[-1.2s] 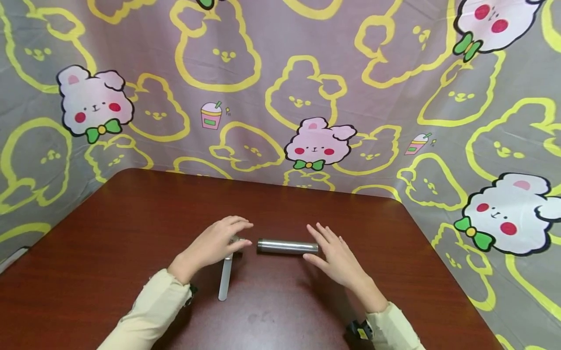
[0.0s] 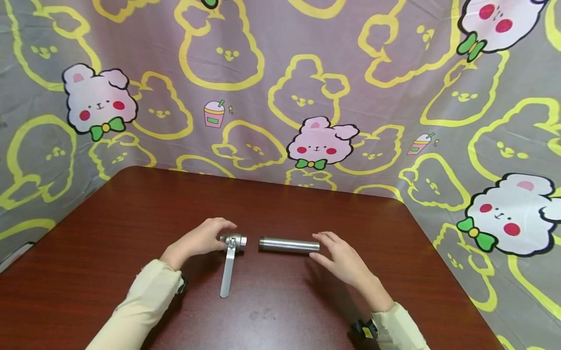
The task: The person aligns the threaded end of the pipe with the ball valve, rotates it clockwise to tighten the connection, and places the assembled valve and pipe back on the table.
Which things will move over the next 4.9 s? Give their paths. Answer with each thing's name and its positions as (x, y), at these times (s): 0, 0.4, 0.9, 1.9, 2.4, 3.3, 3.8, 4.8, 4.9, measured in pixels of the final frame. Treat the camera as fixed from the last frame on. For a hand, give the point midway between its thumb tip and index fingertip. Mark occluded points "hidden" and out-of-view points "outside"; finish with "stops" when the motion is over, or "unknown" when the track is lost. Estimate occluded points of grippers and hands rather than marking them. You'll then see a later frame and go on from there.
steel ball valve with lever handle: (232, 243) (232, 243) (233, 242) (234, 241) (237, 234) (242, 230) stops
left hand: (230, 237) (229, 241) (232, 241) (232, 241) (233, 234) (241, 229) stops

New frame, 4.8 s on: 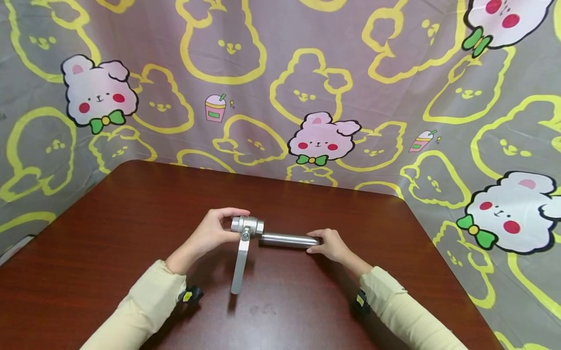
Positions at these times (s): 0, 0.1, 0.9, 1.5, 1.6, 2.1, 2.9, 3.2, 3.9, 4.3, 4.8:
threaded steel pipe: (290, 241) (291, 241) (294, 234) (302, 226) (302, 225) (305, 227) (301, 229) stops
right hand: (306, 244) (306, 244) (313, 235) (323, 229) (324, 229) (327, 230) (322, 230) (322, 231) (323, 231) (324, 231) (325, 226)

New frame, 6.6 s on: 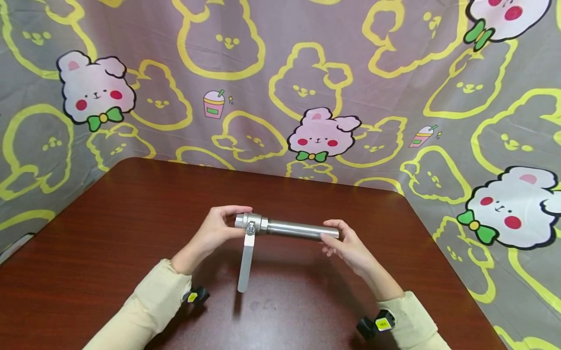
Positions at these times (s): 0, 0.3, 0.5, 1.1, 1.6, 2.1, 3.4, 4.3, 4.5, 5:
right hand: (323, 231) (324, 234) (325, 233) (329, 234) stops

